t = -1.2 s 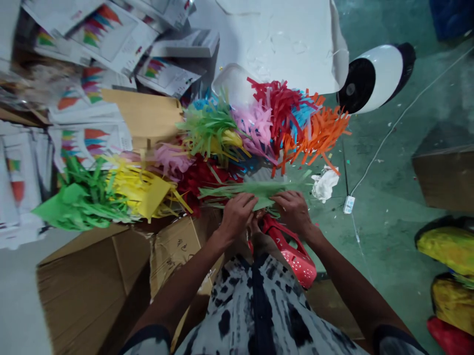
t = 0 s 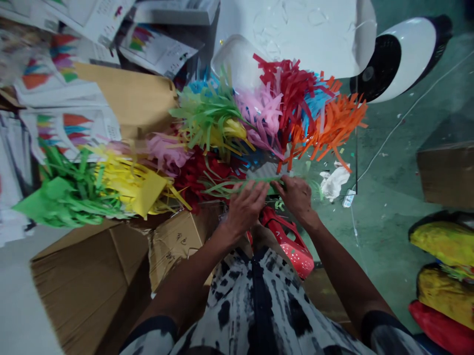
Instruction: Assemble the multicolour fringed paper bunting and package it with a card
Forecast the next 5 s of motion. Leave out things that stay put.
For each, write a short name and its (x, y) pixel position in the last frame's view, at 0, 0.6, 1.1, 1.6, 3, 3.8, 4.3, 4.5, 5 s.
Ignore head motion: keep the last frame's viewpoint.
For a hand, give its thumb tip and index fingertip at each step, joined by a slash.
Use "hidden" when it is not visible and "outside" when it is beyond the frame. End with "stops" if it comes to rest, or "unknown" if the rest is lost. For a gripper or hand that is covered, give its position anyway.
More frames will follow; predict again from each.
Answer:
left hand: (260, 199)/(269, 185) (262, 207)/(272, 196) (230, 199)/(233, 196) (266, 198)/(270, 191) (252, 187)/(249, 188) (261, 191)/(268, 188) (260, 196)/(272, 190) (247, 197)/(256, 191) (263, 191)/(266, 189)
right hand: (273, 180)/(280, 187) (279, 207)/(270, 195) (281, 201)/(273, 193) (280, 195)/(275, 191) (282, 184)/(284, 187) (278, 193)/(268, 183) (284, 199)/(275, 188) (279, 195)/(270, 187) (277, 190)/(271, 187)

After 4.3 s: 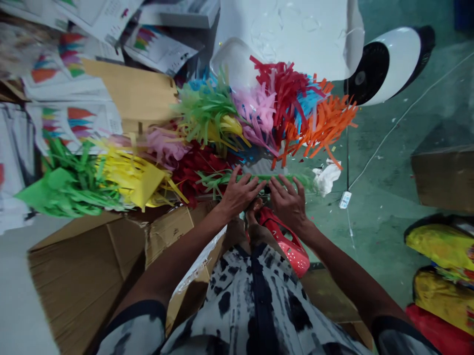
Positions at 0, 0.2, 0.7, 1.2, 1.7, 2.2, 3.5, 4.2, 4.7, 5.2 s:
left hand: (255, 191)/(267, 185) (242, 192)/(252, 186) (258, 186)/(261, 185) (255, 184)/(258, 183) (255, 184)/(258, 181) (249, 179)/(247, 178) (260, 184)/(263, 182) (257, 178)/(254, 177) (256, 176)/(251, 174) (256, 180)/(264, 178)
right hand: (278, 194)/(269, 183) (273, 190)/(265, 182) (272, 185)/(266, 182) (271, 184)/(265, 182) (269, 182)/(262, 181) (275, 178)/(276, 179) (282, 182)/(276, 180) (273, 176)/(274, 179) (275, 174)/(278, 178) (277, 176)/(272, 176)

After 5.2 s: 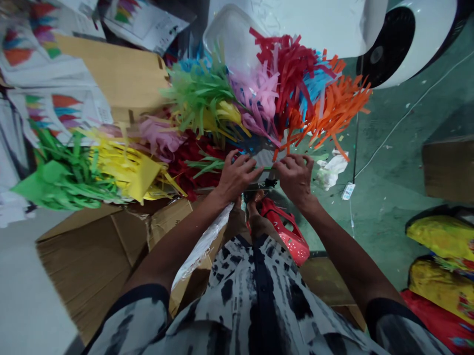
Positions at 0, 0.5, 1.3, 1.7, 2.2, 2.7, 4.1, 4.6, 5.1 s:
light green paper tassel: (267, 170) (263, 181) (258, 210) (268, 248) (297, 262) (328, 264) (143, 67) (141, 54) (104, 35)
left hand: (256, 173)/(265, 171) (259, 192)/(266, 188) (268, 204)/(265, 203) (300, 259)/(285, 234) (333, 260)/(304, 236) (423, 290)/(374, 256) (131, 73)/(150, 89) (118, 45)/(134, 63) (84, 37)/(108, 61)
right hand: (278, 168)/(273, 168) (268, 185)/(267, 187) (275, 199)/(267, 198) (300, 225)/(293, 221) (332, 261)/(314, 237) (407, 277)/(390, 245) (234, 55)/(233, 53) (224, 30)/(228, 44) outside/(114, 20)

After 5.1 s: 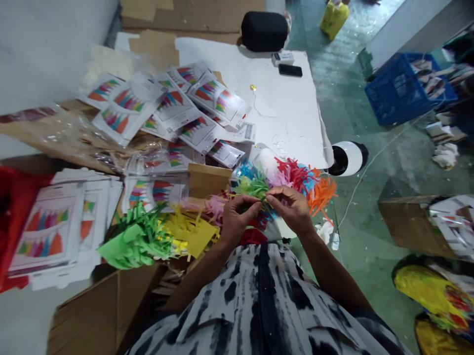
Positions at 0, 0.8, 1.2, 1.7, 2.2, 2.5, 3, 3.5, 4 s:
light green paper tassel: (259, 197) (269, 219) (264, 238) (264, 201) (258, 193) (257, 187) (232, 200) (235, 209) (235, 209)
light green paper tassel: (253, 187) (253, 187) (253, 187) (253, 187) (248, 183) (255, 188) (229, 197) hidden hidden
left hand: (262, 204)/(259, 205) (277, 225)/(274, 218) (267, 240)/(265, 242) (268, 208)/(266, 205) (270, 188)/(269, 191) (268, 183)/(269, 181) (248, 218)/(255, 215) (230, 269)/(229, 252) outside/(216, 348)
right hand: (267, 196)/(266, 196) (277, 217)/(278, 220) (281, 227)/(281, 229) (281, 226)/(277, 226) (286, 236)/(281, 235) (285, 235)/(280, 234) (277, 240)/(273, 239) (255, 265)/(255, 263) (211, 308)/(205, 313)

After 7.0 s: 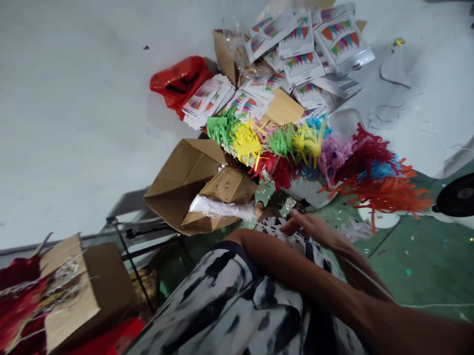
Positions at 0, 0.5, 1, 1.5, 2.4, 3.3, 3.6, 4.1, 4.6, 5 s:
white string: (385, 296) (317, 234) (311, 222) (338, 226) (376, 219) (442, 229) outside (467, 210) (448, 196) (444, 194)
orange paper tassel: hidden hidden hidden hidden (399, 191) (442, 184) (445, 195) (422, 189) (413, 184) (413, 182)
right hand: (298, 212)/(290, 234) (307, 217)/(302, 221) (320, 246)/(309, 246) (360, 285)/(350, 281) (404, 240)/(378, 239) unknown

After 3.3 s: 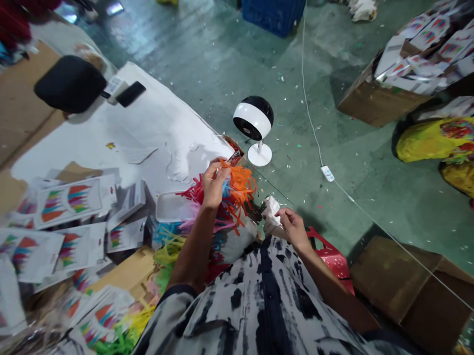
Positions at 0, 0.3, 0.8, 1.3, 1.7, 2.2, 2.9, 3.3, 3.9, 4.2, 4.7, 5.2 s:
white string: (270, 198) (273, 189) (255, 192) (245, 196) (244, 195) (245, 202) (248, 207) (247, 208) (242, 213) (242, 213) (244, 211) (226, 209)
orange paper tassel: (237, 182) (245, 191) (239, 208) (234, 213) (232, 209) (235, 222) (240, 223) (242, 229) (248, 245) (238, 234) (237, 231) (228, 224)
blue paper tassel: (222, 183) (222, 183) (222, 183) (222, 183) (222, 183) (222, 183) (222, 183) (222, 183) (222, 183) (222, 183) (219, 185) (228, 206)
left hand: (230, 169)/(228, 167) (250, 184)/(247, 182) (248, 200)/(246, 198) (240, 207)/(237, 204) (240, 207)/(240, 204) (241, 211)/(238, 209) (242, 211)/(243, 212) (242, 210)/(242, 211) (253, 228)/(252, 219) (237, 218)/(240, 219) (231, 200)/(233, 201) (223, 202)/(227, 194)

